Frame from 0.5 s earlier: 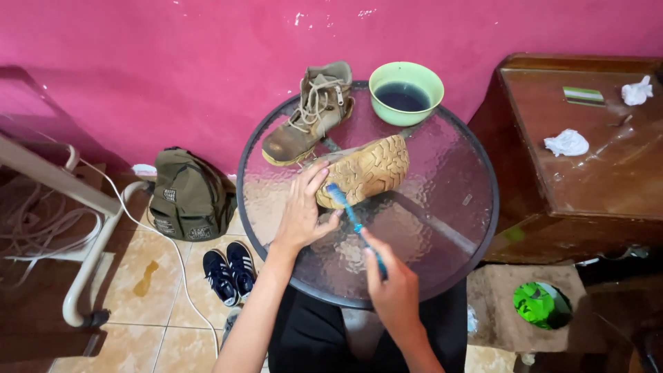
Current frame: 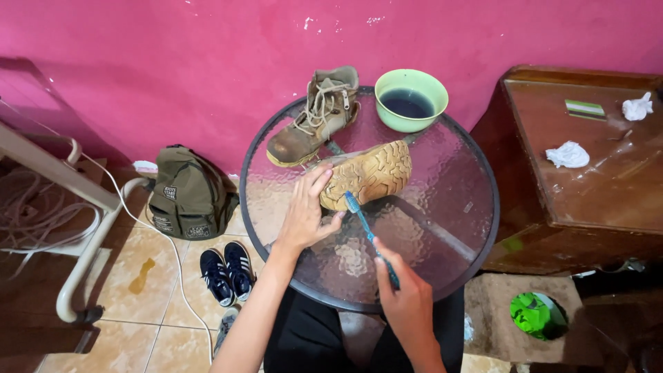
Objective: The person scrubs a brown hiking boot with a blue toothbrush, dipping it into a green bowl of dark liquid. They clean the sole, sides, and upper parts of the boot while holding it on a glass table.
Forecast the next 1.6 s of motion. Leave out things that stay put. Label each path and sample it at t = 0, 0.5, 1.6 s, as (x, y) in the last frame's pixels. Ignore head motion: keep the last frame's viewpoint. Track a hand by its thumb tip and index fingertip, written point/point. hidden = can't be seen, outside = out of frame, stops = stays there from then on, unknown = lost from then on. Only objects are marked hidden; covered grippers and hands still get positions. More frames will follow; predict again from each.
blue toothbrush: (370, 235) (394, 215) (375, 219)
right hand: (379, 264)/(374, 243) (398, 239)/(398, 221) (380, 251)/(379, 229)

